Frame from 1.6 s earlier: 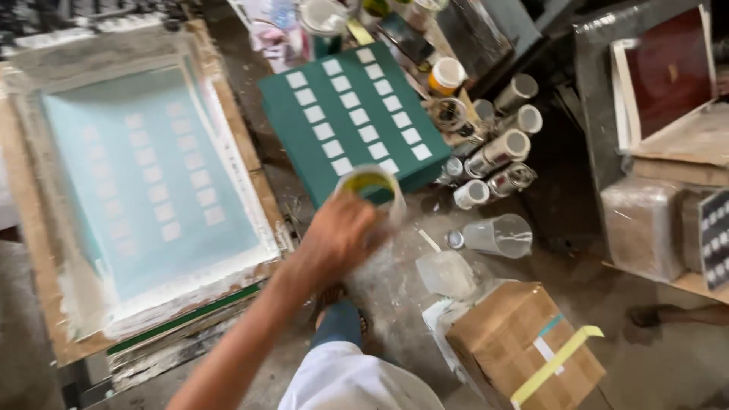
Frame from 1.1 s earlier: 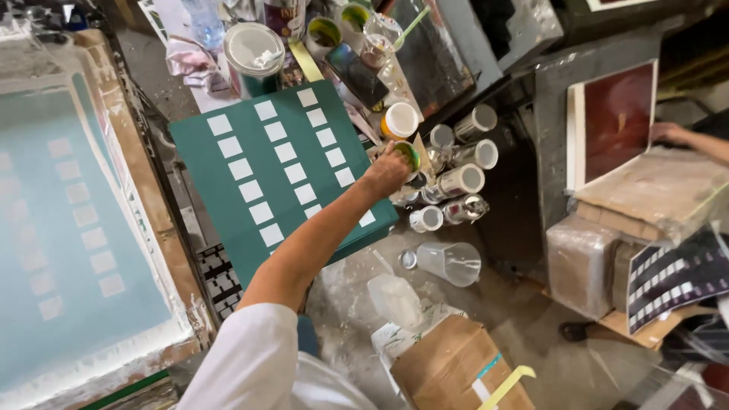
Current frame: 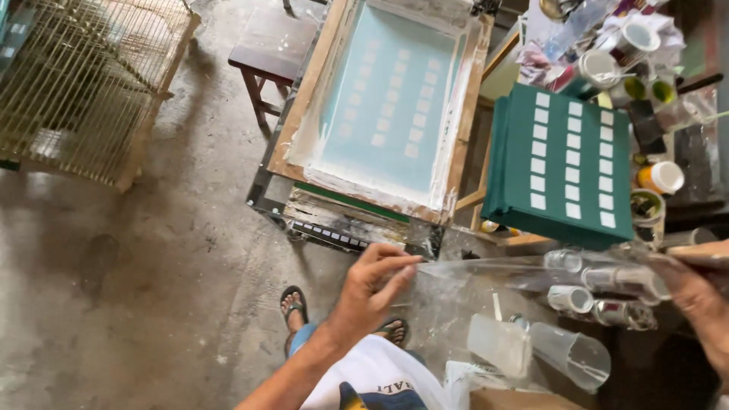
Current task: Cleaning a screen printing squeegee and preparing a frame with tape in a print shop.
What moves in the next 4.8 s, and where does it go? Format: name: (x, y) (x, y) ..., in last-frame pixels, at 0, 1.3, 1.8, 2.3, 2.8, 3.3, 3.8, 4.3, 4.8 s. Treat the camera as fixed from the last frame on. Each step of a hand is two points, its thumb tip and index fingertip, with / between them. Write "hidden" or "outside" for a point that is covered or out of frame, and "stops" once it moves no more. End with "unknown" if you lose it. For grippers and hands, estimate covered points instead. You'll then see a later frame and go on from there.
wooden squeegee with green blade: (347, 213) (347, 213) (347, 213) (347, 213) (347, 213) (347, 213) (347, 213) (347, 213) (363, 212)
strip of clear tape: (535, 273) (370, 214) (372, 215) (368, 211) (369, 207) (372, 205) (372, 210) (370, 205) hidden
left hand: (413, 277)/(421, 263) (312, 186)/(306, 192) (315, 186)/(308, 192) (310, 185)/(303, 191) (313, 182)/(305, 187) (316, 182)/(307, 186) (315, 187)/(304, 191) (318, 186)/(298, 183) (334, 225)/(340, 234)
right hand: (654, 272)/(659, 258) (438, 227)/(441, 229) (439, 224)/(443, 228) (436, 219)/(439, 222) (438, 215)/(439, 220) (436, 210)/(440, 216) (436, 217)/(443, 223) (431, 209)/(445, 217) (426, 215)/(450, 221)

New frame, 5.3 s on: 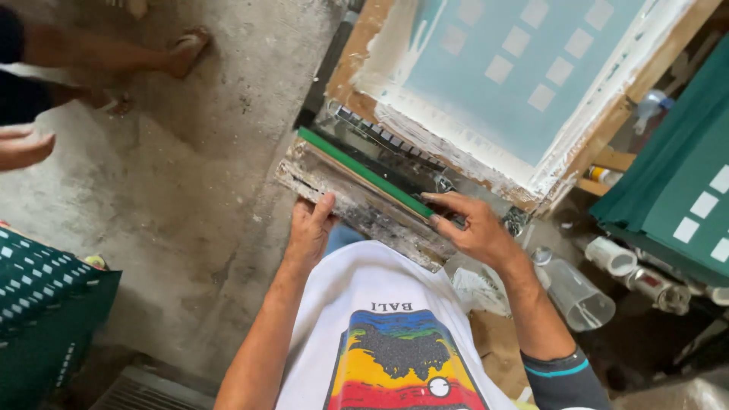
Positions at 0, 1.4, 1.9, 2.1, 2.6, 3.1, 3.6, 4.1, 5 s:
wooden squeegee with green blade: (367, 200) (295, 199) (284, 206) (278, 211) (273, 211) (269, 193) (259, 184) (233, 186) (264, 204)
left hand: (327, 195)/(329, 188) (263, 163)/(274, 153) (257, 174)/(263, 172) (251, 171)/(261, 168) (225, 176)/(250, 168) (212, 169)/(237, 170) (208, 157)/(234, 148) (175, 209)/(183, 178) (210, 219)/(222, 190)
right hand: (435, 218)/(429, 191) (297, 91)/(297, 95) (296, 68)/(318, 108) (295, 87)/(293, 116) (285, 136)/(282, 136) (352, 234)/(343, 219) (364, 258)/(343, 211) (374, 198)/(362, 185) (391, 196)/(389, 164)

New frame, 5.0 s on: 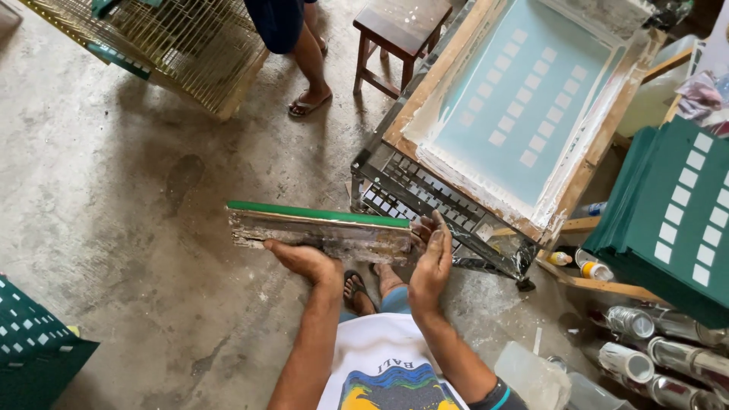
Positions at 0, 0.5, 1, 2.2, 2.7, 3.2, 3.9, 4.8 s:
wooden squeegee with green blade: (321, 231) (334, 222) (383, 219) (415, 248) (436, 228) (421, 211) (414, 253) (438, 256)
left hand: (267, 244)/(274, 233) (285, 247)/(285, 236) (317, 206)/(281, 185) (354, 271)/(355, 229) (392, 269)/(395, 247) (375, 263)/(378, 247) (350, 299)/(367, 276) (425, 244)/(429, 231)
right hand: (429, 233)/(426, 213) (424, 215)/(414, 231) (468, 225)/(458, 236) (506, 219)/(499, 200) (453, 218)/(488, 194) (391, 273)/(394, 236) (463, 215)/(476, 193) (449, 236)/(454, 222)

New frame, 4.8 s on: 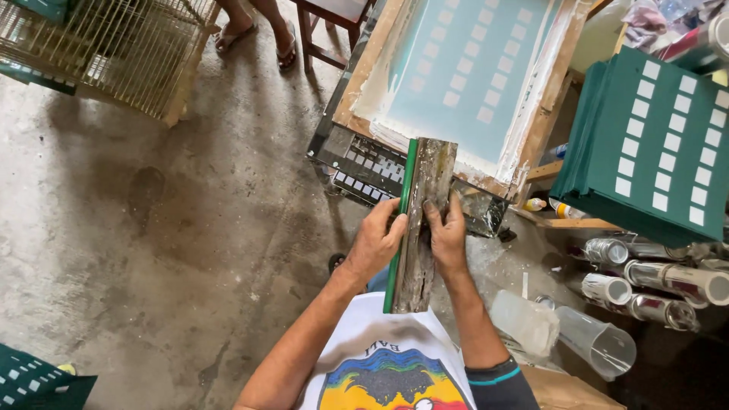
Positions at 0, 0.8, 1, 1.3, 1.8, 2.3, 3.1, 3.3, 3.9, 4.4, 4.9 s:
wooden squeegee with green blade: (419, 225) (408, 234) (405, 232) (401, 234) (400, 235) (399, 237) (431, 182) (432, 171) (448, 164) (438, 172) (455, 157)
left hand: (403, 216)/(405, 202) (390, 162)/(386, 165) (387, 152)/(384, 162) (378, 141)/(374, 165) (374, 155)/(377, 142) (375, 161)/(376, 150) (398, 227)/(396, 213) (395, 238)/(395, 216) (394, 247)/(390, 208) (396, 236)/(396, 215) (391, 233)/(390, 228)
right hand: (428, 203)/(432, 187) (408, 204)/(419, 184) (406, 202)/(420, 178) (401, 206)/(416, 182) (402, 205)/(409, 184) (400, 207)/(405, 187) (433, 158)/(439, 149) (434, 145)/(442, 132) (468, 139)/(463, 139) (460, 143)/(452, 144) (469, 136)/(474, 125)

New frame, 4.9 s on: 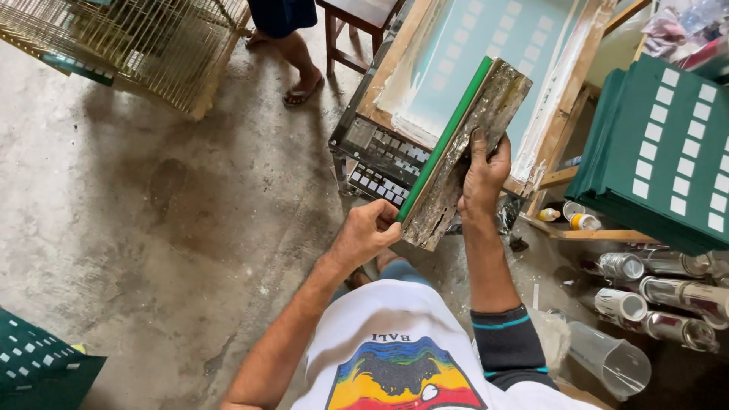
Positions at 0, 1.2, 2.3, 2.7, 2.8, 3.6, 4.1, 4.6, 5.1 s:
wooden squeegee with green blade: (464, 154) (414, 200) (439, 209) (390, 206) (365, 210) (329, 199) (332, 199) (360, 218) (356, 218)
left hand: (398, 226)/(397, 221) (420, 131)/(415, 132) (367, 180)/(389, 177) (331, 204)/(331, 195) (309, 195)/(312, 185) (302, 180)/(311, 180) (309, 180)/(323, 194) (344, 195)/(347, 198) (344, 197)/(349, 200)
right hand: (477, 133)/(483, 124) (429, 172)/(435, 163) (425, 223)/(427, 220) (398, 235)/(405, 204) (426, 205)/(431, 170) (370, 236)/(361, 212) (373, 246)/(364, 220) (383, 158)/(376, 148) (388, 131)/(378, 132)

